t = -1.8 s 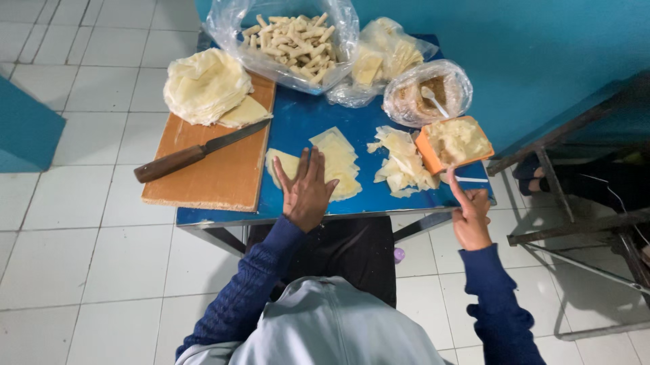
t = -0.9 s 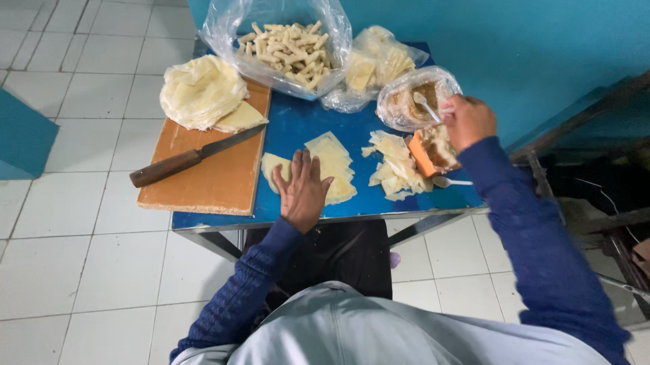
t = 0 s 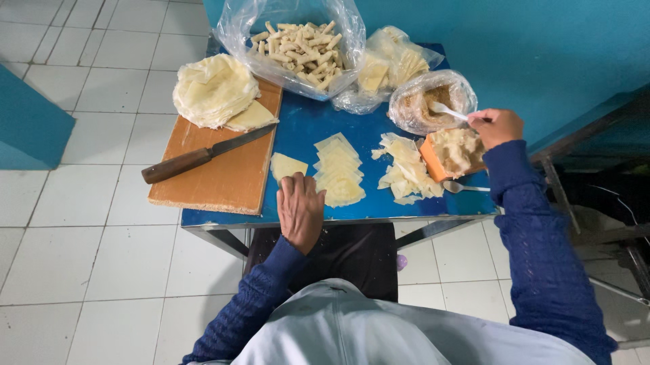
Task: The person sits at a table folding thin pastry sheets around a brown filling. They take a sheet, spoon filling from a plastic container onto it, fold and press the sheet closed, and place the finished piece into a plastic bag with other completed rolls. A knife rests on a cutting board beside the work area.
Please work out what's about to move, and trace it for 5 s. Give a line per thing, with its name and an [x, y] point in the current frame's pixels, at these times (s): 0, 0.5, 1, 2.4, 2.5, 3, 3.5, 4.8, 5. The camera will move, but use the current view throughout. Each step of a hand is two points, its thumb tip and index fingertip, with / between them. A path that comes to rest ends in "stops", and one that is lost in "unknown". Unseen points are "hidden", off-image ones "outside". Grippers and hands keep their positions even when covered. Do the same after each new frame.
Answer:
white plastic spoon: [450, 112] [452, 115] [458, 110] [389, 166] [443, 125] [453, 108] stops
thin pastry wedge: [342, 190] [342, 190] [342, 190] [342, 190] [342, 190] [342, 190] [355, 188] stops
left hand: [322, 192]/[313, 186] [321, 189]/[317, 185] [319, 185]/[320, 179] [329, 198]/[320, 175] [329, 194]/[323, 174] [344, 195]/[337, 178] [352, 210]/[345, 181] [352, 199]/[347, 184] [348, 194]/[346, 185]
right hand: [470, 118]/[471, 115] [465, 115]/[461, 116] [478, 117]/[478, 114] [429, 186]/[420, 177] [474, 151]/[468, 141] [381, 196]/[382, 182] [373, 191]/[369, 180] [382, 197]/[372, 179] [383, 196]/[382, 172]

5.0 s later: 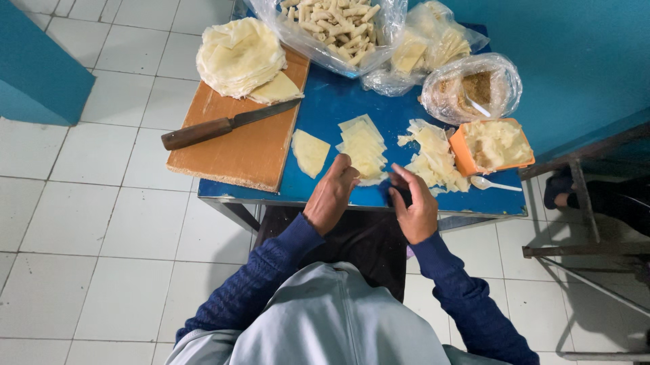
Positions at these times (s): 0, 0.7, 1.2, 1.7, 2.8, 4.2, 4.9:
stack of round pastry sheets: [241, 57] [241, 57] [241, 57] [241, 57] [241, 57] [249, 56] [314, 49]
thin pastry wedge: [369, 176] [363, 176] [358, 177] [359, 176] [357, 159] hidden hidden
left hand: [358, 184]/[357, 175] [360, 193]/[357, 176] [357, 176]/[354, 174] [353, 175]/[351, 175] [352, 177]/[348, 159] [241, 42]/[215, 58] [282, 31]/[267, 15]
right hand: [393, 189]/[395, 166] [371, 180]/[374, 157] [365, 181]/[364, 174] [360, 180]/[365, 174] [375, 164]/[361, 148] [387, 123]/[379, 110] [385, 96]/[374, 71]

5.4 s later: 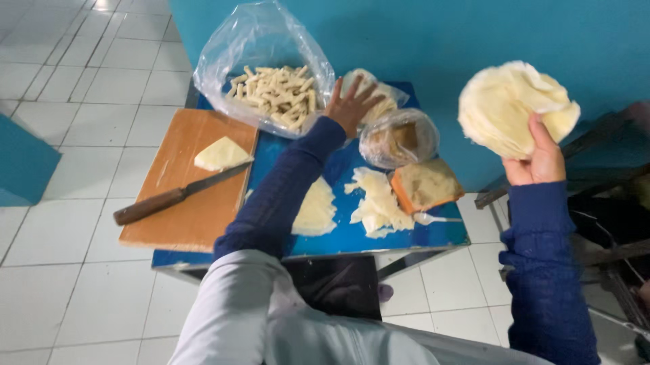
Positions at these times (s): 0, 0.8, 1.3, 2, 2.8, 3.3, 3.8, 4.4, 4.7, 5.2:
stack of round pastry sheets: [516, 109] [386, 92] [376, 93] stops
plastic bag of cut pastry sheets: [372, 99] [365, 52] [365, 82] [370, 89] stops
left hand: [363, 121]/[388, 91] [354, 66]/[359, 41] [377, 112]/[393, 82] [367, 133]/[383, 107] [362, 131]/[376, 108] [363, 138]/[376, 115] [366, 140]/[370, 124] [281, 204]/[282, 188] [306, 222]/[293, 207] [305, 225]/[291, 218]
right hand: [535, 117]/[531, 98] [388, 82]/[383, 78] [388, 81]/[385, 62] [385, 102]/[374, 83] [381, 93]/[395, 94] [379, 114]/[405, 70] [377, 119]/[366, 92] [391, 160]/[378, 151] [453, 169]/[443, 163] [422, 155]/[424, 153]

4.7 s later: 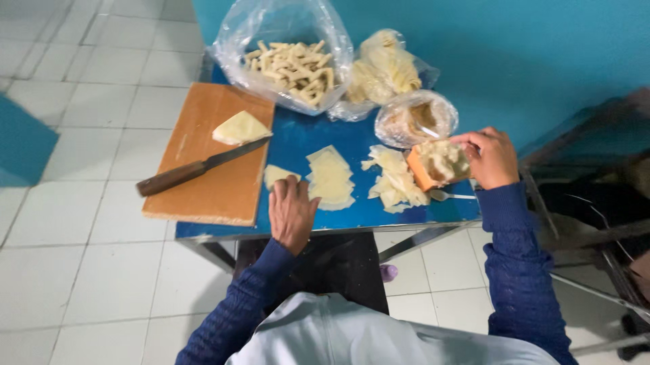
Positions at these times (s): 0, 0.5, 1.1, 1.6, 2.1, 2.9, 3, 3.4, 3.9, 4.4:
white plastic spoon: [429, 132] [426, 129] [428, 124] [419, 143] [348, 197] [432, 119] [426, 120] [424, 133] stops
left hand: [319, 201]/[306, 186] [318, 204]/[304, 197] [314, 203]/[309, 199] [309, 200]/[306, 191] [318, 200]/[314, 183] [325, 205]/[322, 183] [328, 212]/[324, 186] [331, 219]/[327, 190] [332, 219]/[328, 195] [324, 199]/[325, 197]
right hand: [465, 146]/[454, 140] [431, 134]/[434, 131] [445, 127]/[443, 125] [441, 151]/[438, 147] [373, 202]/[370, 198] [452, 133]/[452, 128] [428, 147]/[426, 133] [353, 202]/[356, 198] [348, 208]/[343, 195] [343, 194]/[340, 190]

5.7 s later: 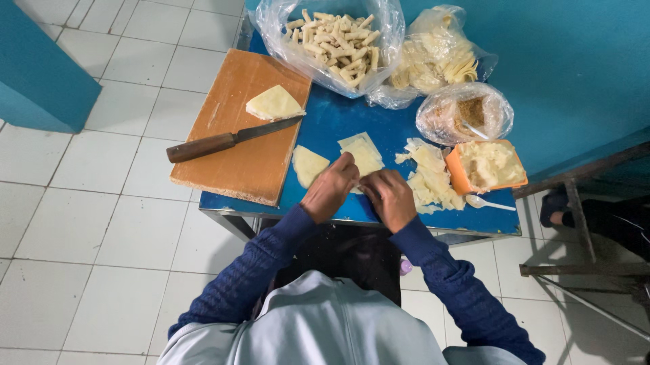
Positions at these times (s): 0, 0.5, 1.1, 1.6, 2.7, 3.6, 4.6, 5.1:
thin pastry wedge: [359, 184] [358, 176] [368, 160] hidden hidden hidden hidden hidden
empty clear plastic bag: [391, 97] [391, 97] [391, 97] [391, 97] [404, 80] [461, 169] [512, 48] [453, 39]
left hand: [356, 180]/[354, 179] [352, 182]/[351, 171] [353, 202]/[356, 183] [352, 201]/[356, 182] [392, 49]/[391, 39] [443, 178]/[460, 163] [414, 48]/[429, 19] [471, 74]/[493, 34]
right hand: [363, 187]/[365, 180] [379, 188]/[363, 171] [368, 163]/[372, 133] [431, 45]/[429, 9] [405, 91]/[401, 80] [504, 127]/[493, 115] [599, 47]/[595, 48] [482, 40]/[502, 18]

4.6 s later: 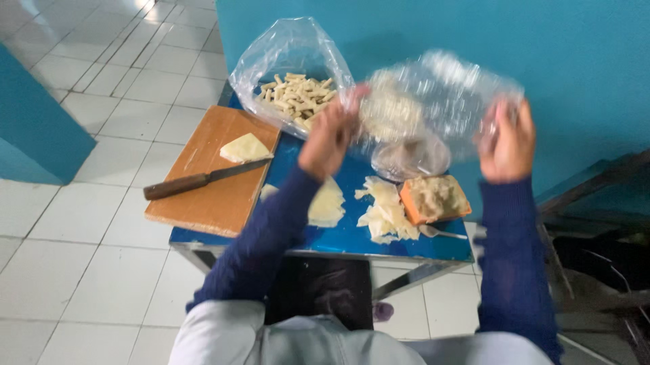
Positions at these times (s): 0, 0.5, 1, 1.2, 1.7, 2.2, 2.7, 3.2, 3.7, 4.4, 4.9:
white plastic spoon: [419, 166] [419, 166] [419, 166] [419, 166] [419, 166] [419, 166] [419, 166] [419, 166] [428, 165] [432, 155] [423, 175]
empty clear plastic bag: [437, 104] [403, 100] [393, 109] [393, 109] [394, 110] [386, 108] [386, 115] [392, 108] stops
left hand: [358, 105]/[368, 84] [420, 126]/[433, 94] [376, 136]/[403, 94] [379, 117]/[404, 86] [380, 113]/[392, 79] [311, 213]/[322, 186] [308, 232]/[313, 214] [316, 224]/[306, 210] [315, 221]/[306, 211] [314, 219]/[312, 213] [311, 216]/[309, 202]
right hand: [504, 103]/[501, 104] [427, 100]/[440, 83] [399, 103]/[413, 92] [391, 129]/[411, 95] [399, 103]/[415, 100] [403, 94]/[422, 94] [383, 104]/[413, 62] [433, 170]/[426, 153] [434, 168]/[435, 163] [447, 155]/[447, 154] [444, 183]/[441, 181]

